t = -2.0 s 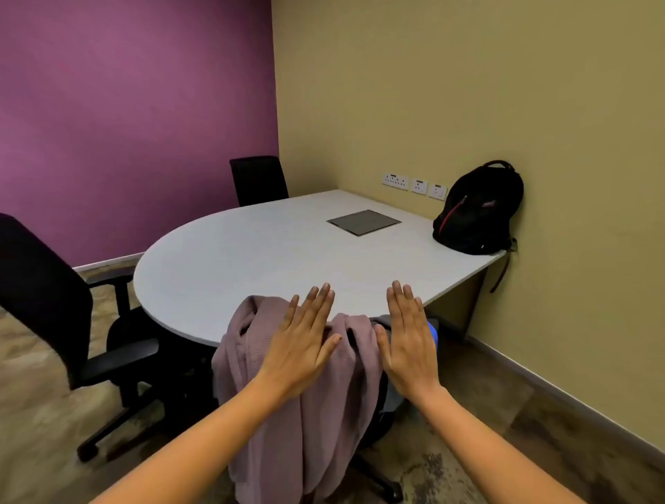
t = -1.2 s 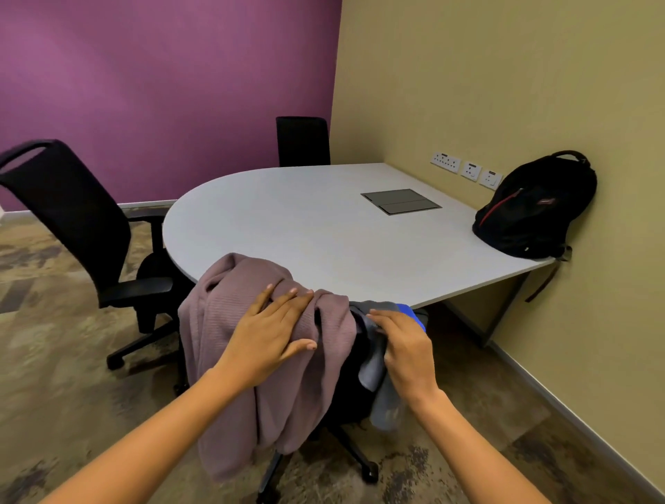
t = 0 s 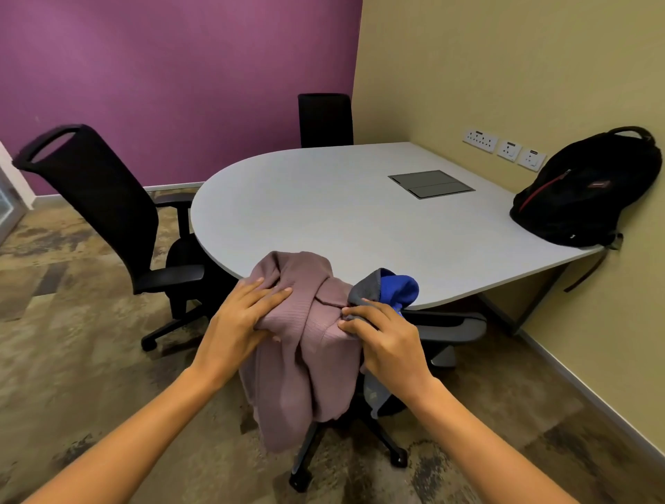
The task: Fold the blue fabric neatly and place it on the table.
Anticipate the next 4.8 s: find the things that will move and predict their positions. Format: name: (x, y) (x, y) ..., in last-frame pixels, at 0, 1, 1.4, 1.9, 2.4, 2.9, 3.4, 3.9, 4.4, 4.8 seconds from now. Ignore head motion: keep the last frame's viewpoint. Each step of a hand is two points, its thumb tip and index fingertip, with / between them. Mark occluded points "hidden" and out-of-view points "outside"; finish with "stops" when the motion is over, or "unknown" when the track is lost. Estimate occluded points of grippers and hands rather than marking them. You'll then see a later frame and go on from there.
mauve pink sweatshirt: (301, 338) (363, 326) (557, 323) outside (645, 254) (586, 204) (544, 162) (467, 206) (444, 215) (439, 216)
blue and gray cloth: (384, 317) (460, 320) (654, 327) outside outside (623, 202) (560, 159) (484, 208) (462, 220) (464, 222)
left hand: (276, 330)/(285, 285) (349, 257)/(363, 239) (536, 242)/(554, 226) outside (615, 217)/(636, 204) (557, 182)/(561, 171) (514, 152)/(512, 140) (447, 205)/(449, 192) (458, 215)/(439, 203) (456, 221)/(431, 211)
right hand: (360, 319)/(348, 322) (475, 289)/(452, 281) outside/(654, 273) outside outside (625, 188)/(611, 182) (554, 150)/(544, 148) (474, 207)/(470, 202) (450, 224)/(441, 219) (452, 224)/(447, 210)

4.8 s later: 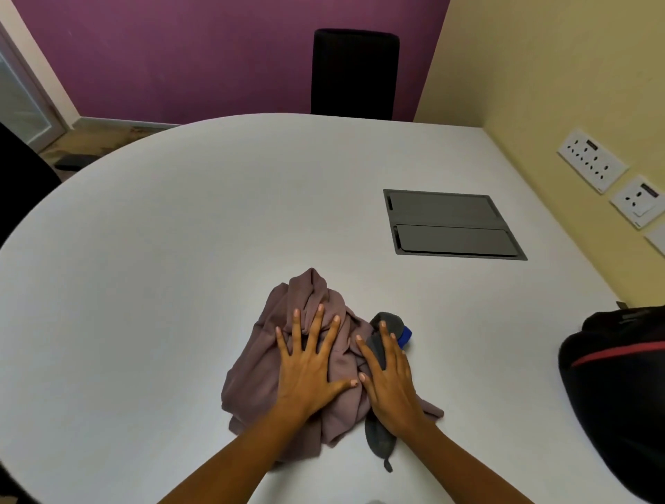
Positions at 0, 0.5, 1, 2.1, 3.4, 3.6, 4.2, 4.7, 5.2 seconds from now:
mauve pink sweatshirt: (299, 366) (276, 331) (218, 287) (209, 291) stops
blue and gray cloth: (382, 379) (361, 341) (365, 325) (400, 375) (407, 367) (414, 353) (474, 342) (413, 343) (405, 342)
left hand: (359, 374)/(333, 322) (315, 327)/(293, 287) (238, 288)/(237, 251) (360, 389)/(359, 375) (370, 327)/(374, 332) (365, 309)/(370, 305) (347, 259)/(358, 260) (353, 254)/(366, 244) (382, 333)/(374, 320)
right hand: (360, 369)/(365, 334) (348, 334)/(342, 302) (363, 352)/(356, 313) (413, 391)/(410, 374) (450, 344)/(453, 343) (473, 313)/(477, 306) (562, 267)/(559, 262) (491, 261)/(488, 258) (406, 329)/(413, 308)

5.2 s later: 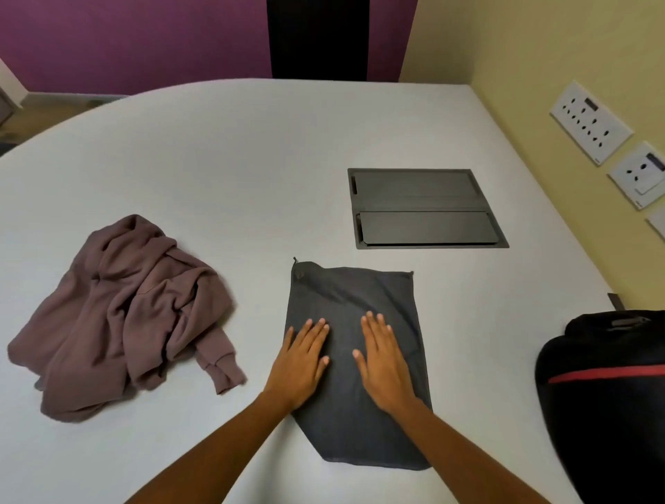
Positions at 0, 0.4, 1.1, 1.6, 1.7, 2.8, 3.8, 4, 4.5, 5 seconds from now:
blue and gray cloth: (353, 364) (353, 364) (356, 371) (354, 386) (355, 384) (345, 459) (342, 412) stops
left hand: (326, 356)/(321, 336) (324, 366)/(316, 341) (297, 414)/(287, 384) (274, 452)/(267, 432) (270, 469)/(279, 445) (247, 479)/(259, 478) (271, 364)/(271, 350) (309, 383)/(307, 355) (311, 390)/(298, 358) (302, 394)/(285, 362)
right hand: (355, 349)/(367, 320) (391, 353)/(412, 331) (418, 451)/(416, 414) (416, 475)/(414, 462) (424, 495)/(422, 472) outside/(442, 469) (413, 367)/(414, 351) (346, 386)/(352, 360) (376, 389)/(402, 361) (340, 431)/(356, 392)

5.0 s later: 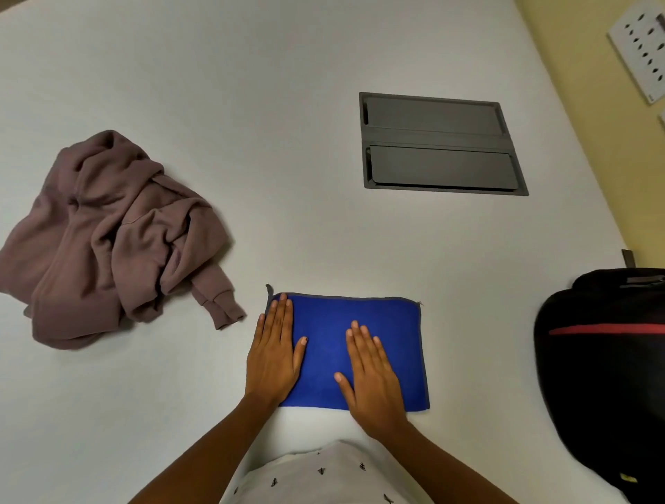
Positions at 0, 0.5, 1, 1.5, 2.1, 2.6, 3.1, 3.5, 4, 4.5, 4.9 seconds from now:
blue and gray cloth: (345, 351) (345, 351) (345, 351) (345, 351) (345, 357) (318, 378) (310, 378) (297, 371) (294, 372) (295, 364) (297, 362)
left hand: (302, 333)/(285, 302) (297, 333)/(280, 301) (302, 330)/(281, 295) (297, 351)/(284, 316) (287, 388)/(273, 348) (324, 382)/(331, 374) (299, 359)/(294, 332) (254, 380)/(248, 350) (245, 362)/(247, 344) (263, 335)/(253, 322) (264, 316)/(262, 317)
right hand: (339, 368)/(356, 333) (334, 346)/(352, 316) (389, 326)/(409, 300) (382, 374)/(401, 344) (407, 400)/(420, 389) (355, 386)/(359, 371) (314, 429)/(313, 405) (325, 444)/(326, 396) (324, 419)/(323, 383) (330, 327)/(323, 300) (324, 304)/(321, 301)

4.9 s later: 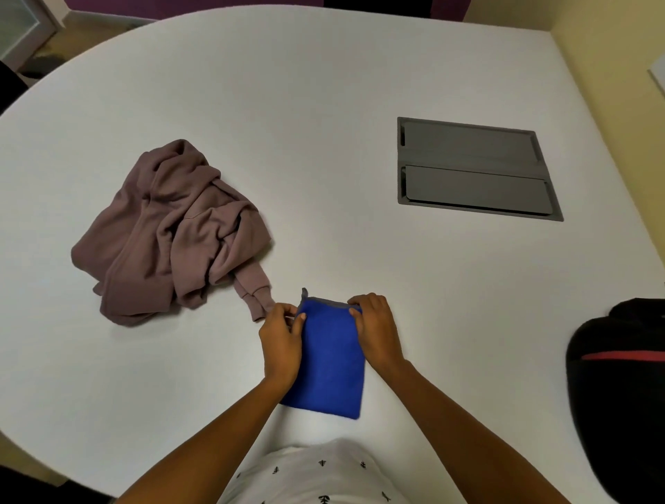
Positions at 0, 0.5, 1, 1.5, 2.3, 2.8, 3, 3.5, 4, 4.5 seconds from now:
blue and gray cloth: (326, 357) (326, 352) (328, 351) (328, 351) (327, 355) (332, 360) (331, 358) (331, 362) (339, 370) (343, 387)
left hand: (298, 311)/(297, 313) (306, 298)/(302, 301) (320, 334)/(313, 305) (313, 335)/(299, 300) (283, 372)/(282, 367) (273, 375)/(278, 373) (274, 375)/(278, 366) (272, 378)/(273, 373) (274, 377)/(275, 371) (273, 386)/(279, 381)
right hand: (355, 306)/(352, 304) (361, 312)/(358, 310) (332, 331)/(341, 305) (341, 324)/(357, 303) (319, 312)/(310, 289) (341, 295)/(334, 293) (347, 304)/(334, 300) (340, 310)/(332, 308) (350, 315)/(340, 313) (372, 334)/(355, 331)

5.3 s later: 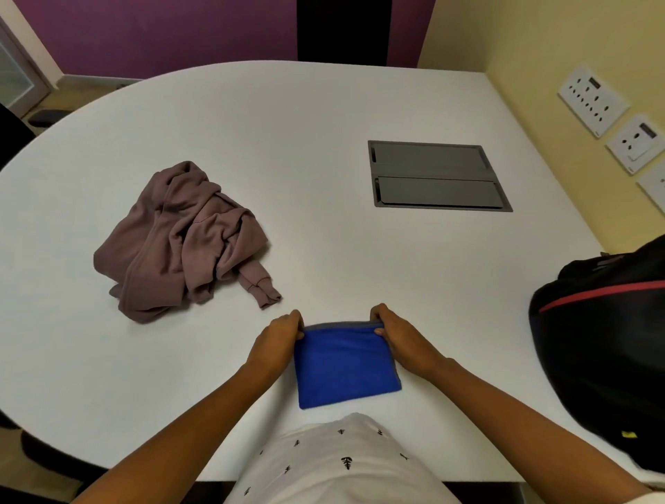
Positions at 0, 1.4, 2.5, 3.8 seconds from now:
blue and gray cloth: (345, 364) (354, 354) stops
left hand: (295, 329)/(298, 333) (300, 412)/(309, 396) (340, 373)/(338, 354) (337, 352)/(319, 320)
right hand: (380, 326)/(374, 332) (406, 399)/(397, 398) (371, 373)/(366, 342) (375, 344)/(399, 321)

